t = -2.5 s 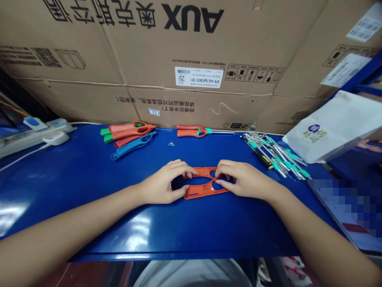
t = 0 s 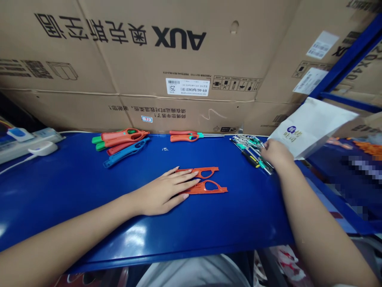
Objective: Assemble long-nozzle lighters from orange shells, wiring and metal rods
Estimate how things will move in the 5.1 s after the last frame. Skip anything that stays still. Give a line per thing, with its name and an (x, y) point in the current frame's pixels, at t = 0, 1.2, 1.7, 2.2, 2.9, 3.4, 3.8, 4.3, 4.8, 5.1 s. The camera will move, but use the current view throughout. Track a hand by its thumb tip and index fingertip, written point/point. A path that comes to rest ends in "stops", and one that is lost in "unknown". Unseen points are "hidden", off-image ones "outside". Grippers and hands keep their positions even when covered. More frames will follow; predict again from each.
metal nozzle rod with wires: hidden (255, 136) (249, 134) (251, 135) (245, 134) (208, 171) (202, 177) (201, 179) (199, 182) (199, 183)
left hand: (186, 197)/(203, 181) (217, 147)/(222, 142) unknown
right hand: (261, 150)/(262, 148) (253, 135)/(256, 138) (250, 136)/(253, 139) (258, 140)/(260, 142) (248, 134)/(250, 138) (206, 175)/(205, 174) (203, 180)/(199, 180) (202, 183)/(199, 183) stops

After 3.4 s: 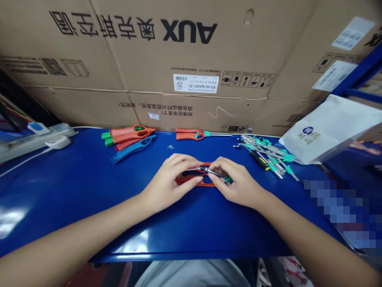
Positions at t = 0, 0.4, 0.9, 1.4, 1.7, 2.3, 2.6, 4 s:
metal nozzle rod with wires: (214, 172) (207, 178) (206, 180) (204, 183) (204, 184) (205, 188) (208, 189) (216, 179)
left hand: (200, 179)/(204, 167) (195, 183)/(199, 175) (196, 183)/(198, 179) (197, 187)/(200, 183) (197, 189)/(199, 186) (202, 194)/(200, 192) (205, 192)/(201, 197) (199, 171)/(205, 186)
right hand: (211, 177)/(210, 175) (208, 181)/(204, 181) (207, 184)/(203, 183) (206, 186)/(203, 185) (206, 187)/(203, 186) (206, 188)/(207, 190) (208, 195)/(204, 193) (210, 181)/(225, 187)

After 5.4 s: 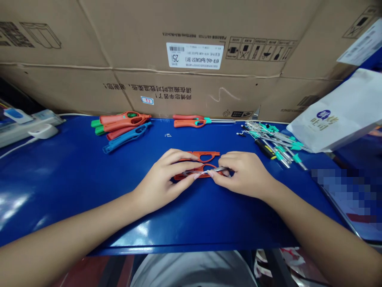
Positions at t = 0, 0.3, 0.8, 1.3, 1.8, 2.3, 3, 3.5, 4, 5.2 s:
metal nozzle rod with wires: (218, 169) (216, 170) (215, 171) (216, 170) (217, 169) (217, 169) (217, 169) (217, 170) (226, 162) (228, 173)
left hand: (197, 176)/(204, 167) (197, 180)/(199, 180) (194, 179)/(194, 178) (195, 181)/(195, 180) (197, 177)/(197, 177) (192, 175)/(196, 173) (194, 175)/(193, 176) (196, 178)/(201, 176) (189, 175)/(194, 165) (191, 174)/(192, 172)
right hand: (211, 171)/(227, 177) (208, 172)/(225, 179) (208, 173)/(225, 180) (209, 171)/(226, 179) (210, 170)/(226, 177) (209, 171)/(225, 177) (209, 171)/(224, 177) (210, 172)/(225, 177) (217, 164)/(236, 170) (220, 178)/(238, 179)

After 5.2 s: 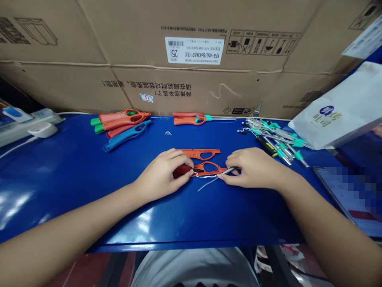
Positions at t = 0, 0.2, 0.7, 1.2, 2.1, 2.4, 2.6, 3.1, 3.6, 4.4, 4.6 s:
left hand: (192, 172)/(193, 170) (192, 172)/(194, 171) (194, 168)/(193, 168) (196, 168)/(198, 168) (195, 177)/(201, 170) (194, 176)/(200, 170) (195, 177)/(201, 169) (197, 176)/(199, 171) (193, 171)/(194, 173) (194, 184)/(193, 175) (194, 176)/(194, 174)

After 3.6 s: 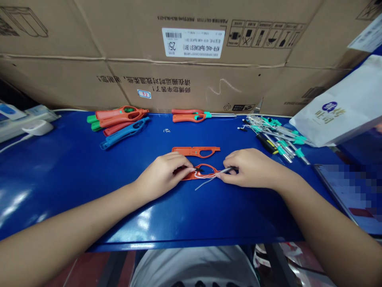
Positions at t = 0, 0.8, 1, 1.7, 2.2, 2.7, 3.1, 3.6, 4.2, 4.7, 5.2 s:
left hand: (192, 169)/(193, 172) (193, 183)/(192, 174) (193, 175)/(193, 172) (194, 173)/(196, 175) (191, 177)/(195, 173) (191, 172)/(192, 174) (190, 171)/(191, 172) (191, 173)/(192, 174) (190, 173)/(190, 173) (191, 172)/(190, 173) (193, 170)/(192, 172)

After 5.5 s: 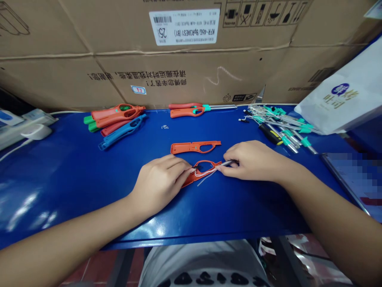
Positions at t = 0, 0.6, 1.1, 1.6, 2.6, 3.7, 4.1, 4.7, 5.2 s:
orange lighter shell half: (195, 173) (194, 172) (195, 171) (194, 169) (194, 168) (194, 170) (193, 171) (193, 164) (190, 162)
metal nozzle rod with wires: (227, 163) (227, 163) (228, 162) (228, 162) (227, 163) (226, 163) (227, 164) (225, 156) (221, 156)
left hand: (191, 170)/(191, 172) (192, 173)/(191, 175) (192, 172)/(192, 173) (191, 170)/(192, 170) (190, 170)/(194, 170) (191, 176)/(205, 162) (192, 178)/(205, 167) (193, 170)/(199, 164) (187, 169)/(190, 165)
right hand: (221, 168)/(239, 169) (221, 167)/(239, 169) (221, 167)/(240, 169) (222, 166)/(240, 168) (221, 167)/(240, 169) (220, 167)/(239, 169) (220, 168)/(239, 169) (217, 160)/(226, 158) (219, 158)/(220, 163)

